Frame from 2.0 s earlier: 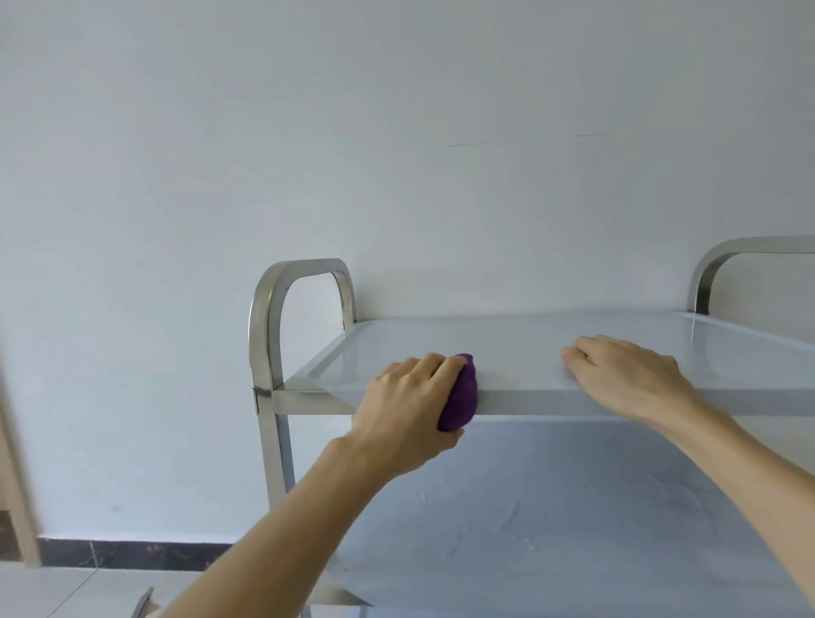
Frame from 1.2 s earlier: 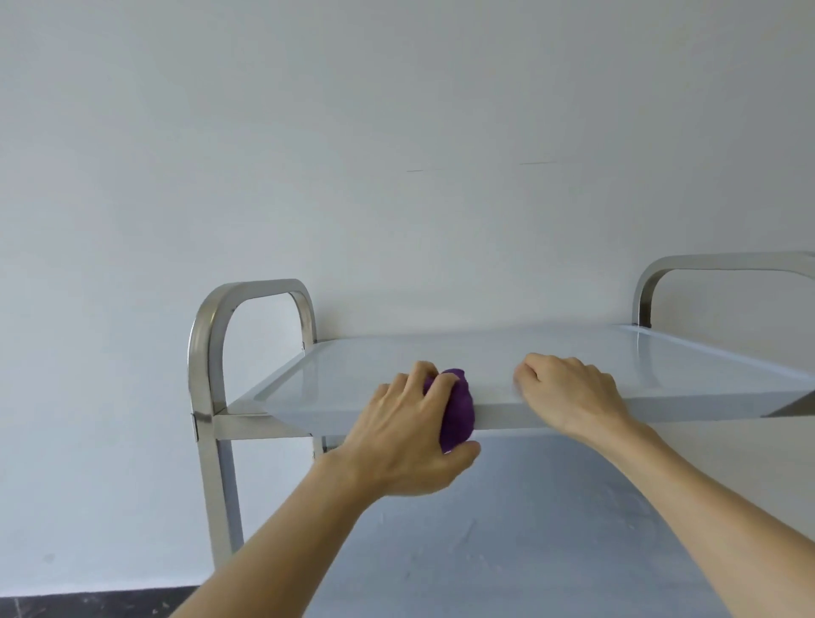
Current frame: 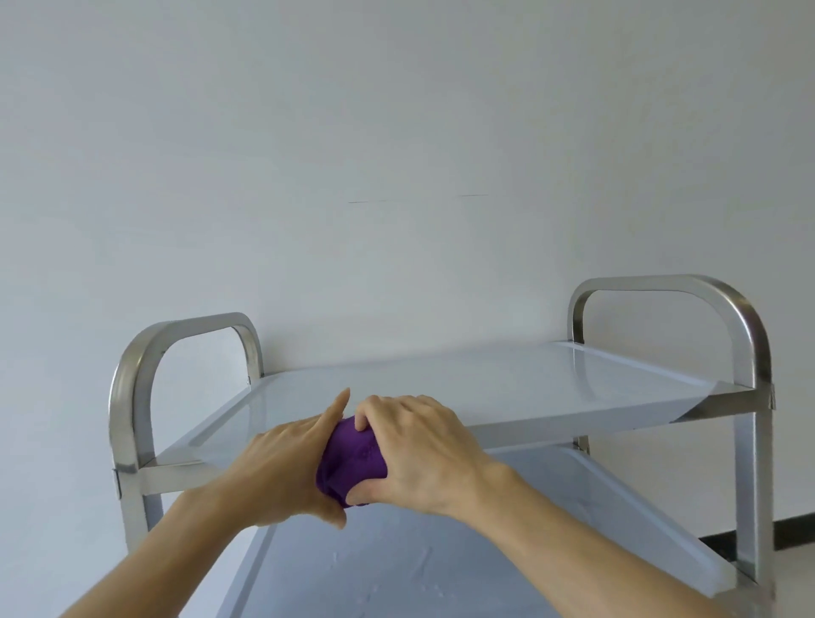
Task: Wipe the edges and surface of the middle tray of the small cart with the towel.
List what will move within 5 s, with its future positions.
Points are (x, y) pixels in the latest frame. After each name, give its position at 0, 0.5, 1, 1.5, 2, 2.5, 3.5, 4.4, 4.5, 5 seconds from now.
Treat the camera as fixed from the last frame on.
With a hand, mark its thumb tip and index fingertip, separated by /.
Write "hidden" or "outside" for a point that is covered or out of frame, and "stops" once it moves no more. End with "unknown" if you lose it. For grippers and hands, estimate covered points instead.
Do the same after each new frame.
purple towel: (350, 460) (496, 440) (408, 441) (572, 414) (536, 437) (654, 413) (716, 434) (717, 431) (715, 424) (715, 547)
left hand: (355, 522)/(350, 380) (353, 488)/(358, 427) (343, 463)/(367, 428) (336, 465)/(367, 425) (446, 461)/(436, 384) (461, 430)/(489, 391) (465, 436)/(477, 404) (616, 415)/(604, 399) (616, 412)/(608, 396) (625, 428)/(626, 394)
right hand: (346, 496)/(361, 422) (505, 460)/(481, 401) (411, 469)/(413, 414) (578, 446)/(567, 395) (551, 459)/(537, 414) (659, 441)/(648, 387) (685, 441)/(736, 417) (680, 421)/(724, 408) (678, 418)/(720, 402) (699, 550)/(717, 529)

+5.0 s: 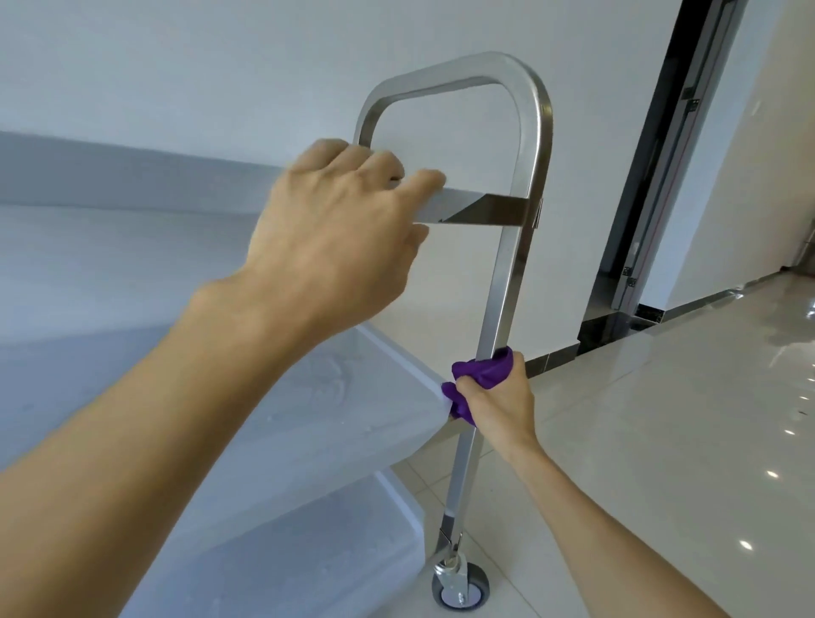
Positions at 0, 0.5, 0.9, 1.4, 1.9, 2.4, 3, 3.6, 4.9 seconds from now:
purple towel: (478, 380) (497, 402) (448, 424) (375, 441) (413, 431) (284, 493) (343, 481) (127, 576) outside
left hand: (420, 210)/(430, 167) (261, 525)/(264, 428) (224, 533)/(238, 424) (114, 591)/(179, 485) (166, 533)/(213, 445) (195, 570)/(243, 473) (359, 534)/(317, 447) outside/(117, 512) outside
right hand: (464, 385)/(482, 362) (470, 395)/(504, 362) (425, 453)/(414, 379) (382, 462)/(371, 415) (409, 464)/(401, 409) (268, 579)/(276, 411) (350, 533)/(337, 416) (356, 479)/(351, 428) (149, 547)/(119, 487)

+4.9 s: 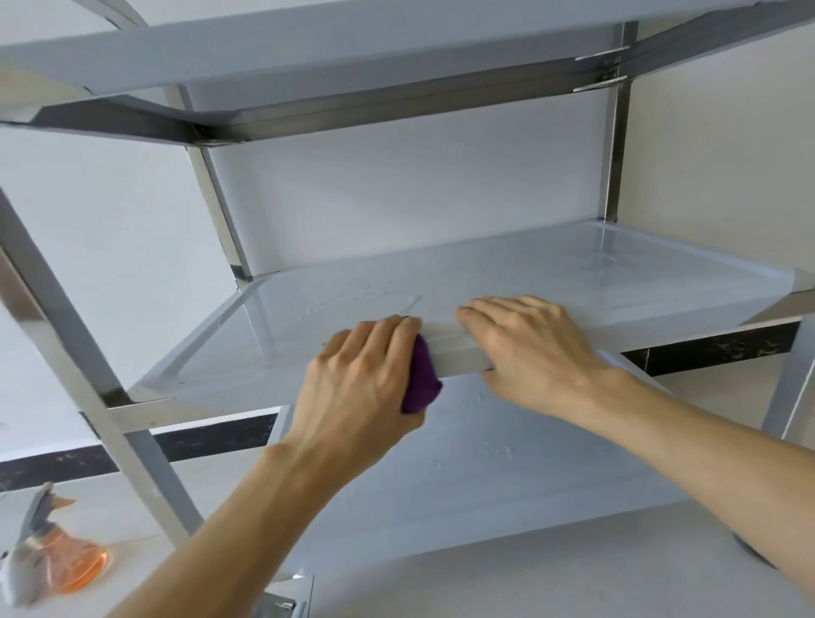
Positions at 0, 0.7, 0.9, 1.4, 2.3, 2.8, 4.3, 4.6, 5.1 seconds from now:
purple towel: (420, 376) (243, 415) (248, 411) (126, 313) (98, 352) (56, 272) (327, 297) (360, 300) (361, 324)
left hand: (417, 387)/(406, 332) (257, 431)/(246, 361) (259, 430)/(250, 356) (188, 326)/(119, 223) (131, 326)/(58, 295) (82, 249)/(4, 213) (296, 289)/(317, 249) (315, 237)/(335, 243) (336, 241)/(333, 215)
right hand: (489, 359)/(464, 316) (509, 389)/(493, 321) (358, 421)/(334, 337) (294, 414)/(267, 333) (293, 401)/(252, 350) (291, 399)/(258, 349) (361, 220)/(357, 241) (392, 198)/(387, 214) (327, 229)/(331, 210)

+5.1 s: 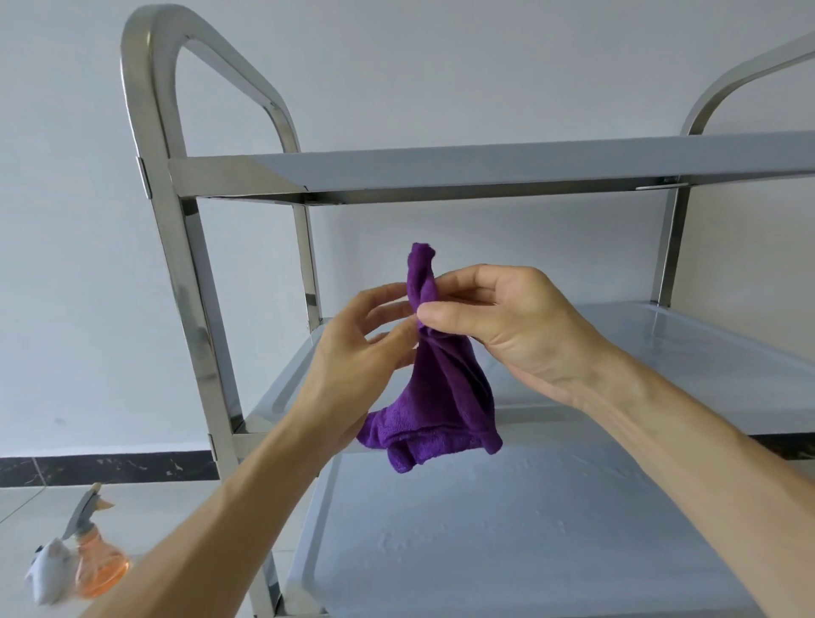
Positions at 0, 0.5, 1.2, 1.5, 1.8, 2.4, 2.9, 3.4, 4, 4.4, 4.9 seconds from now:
purple towel: (436, 389) (442, 366) (421, 403) (389, 429) (346, 381) (316, 384) (366, 404) (326, 357) (392, 345) (352, 356) (442, 452)
left hand: (423, 318)/(420, 295) (376, 291)/(397, 304) (466, 383)/(455, 363) (423, 417)/(418, 386) (375, 373)/(363, 359) (339, 374)/(331, 361) (404, 411)/(407, 385) (370, 351)/(355, 338) (411, 348)/(413, 335) (384, 360)/(383, 342) (503, 452)/(504, 400)
right hand: (423, 312)/(424, 295) (509, 279)/(500, 269) (496, 369)/(484, 365) (490, 391)/(479, 373) (478, 406)/(471, 376) (471, 409)/(461, 377) (467, 414)/(452, 378) (447, 437)/(440, 386) (445, 445)/(438, 383) (461, 428)/(462, 399) (545, 378)/(526, 342)

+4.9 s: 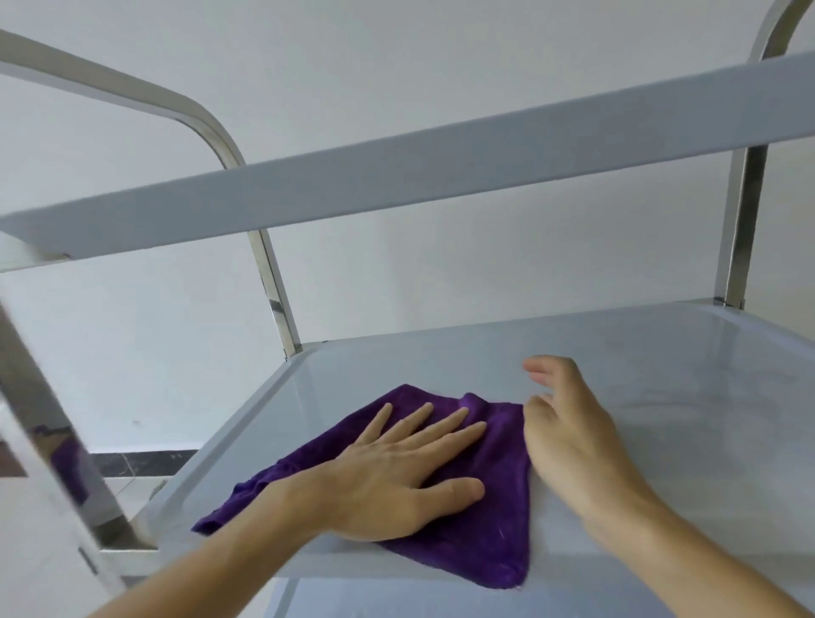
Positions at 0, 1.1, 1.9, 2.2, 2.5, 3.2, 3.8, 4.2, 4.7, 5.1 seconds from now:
purple towel: (420, 482) (530, 452) (612, 475) (699, 410) (535, 466) (485, 391) (501, 347) (502, 415) (727, 493) (666, 504)
left hand: (482, 484)/(493, 421) (345, 425)/(362, 408) (406, 417)/(415, 399) (406, 421)/(416, 395) (402, 417)/(414, 399) (399, 415)/(414, 402) (398, 417)/(413, 388) (391, 401)/(410, 392) (412, 403)/(428, 391) (534, 427)/(550, 384)
right hand: (538, 397)/(519, 354) (504, 448)/(483, 421) (562, 454)/(571, 385) (600, 375)/(615, 380) (451, 460)/(469, 385) (448, 383)/(445, 367) (456, 340)/(472, 327) (462, 407)/(454, 383) (667, 461)/(623, 412) (605, 463)/(570, 419)

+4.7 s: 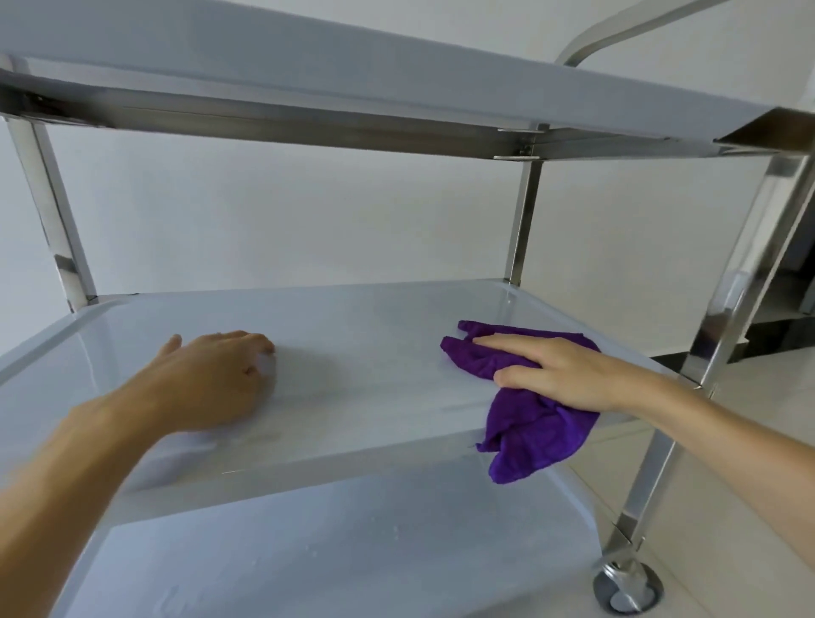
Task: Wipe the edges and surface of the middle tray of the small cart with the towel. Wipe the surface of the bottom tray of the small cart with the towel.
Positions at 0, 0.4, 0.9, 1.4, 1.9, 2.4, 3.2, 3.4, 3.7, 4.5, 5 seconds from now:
purple towel: (528, 392) (490, 411) (508, 333) (532, 345) (430, 315) (517, 411) (603, 387) (651, 424) (701, 457) (591, 433) (584, 431)
left hand: (268, 355)/(283, 345) (393, 367)/(404, 332) (404, 374)/(412, 343) (403, 370)/(409, 340) (391, 353)/(404, 339) (393, 332)/(403, 335) (431, 344)/(441, 346) (475, 354)/(491, 342) (552, 387)/(547, 344) (523, 397)/(532, 339) (515, 393)/(525, 343)
right hand: (493, 377)/(464, 345) (452, 386)/(423, 357) (492, 332)/(482, 325) (500, 328)/(497, 306) (401, 312)/(397, 300) (477, 402)/(460, 351) (629, 406)/(593, 364) (656, 416)/(654, 378) (695, 399)/(695, 400) (564, 435)/(593, 413) (559, 429)/(597, 405)

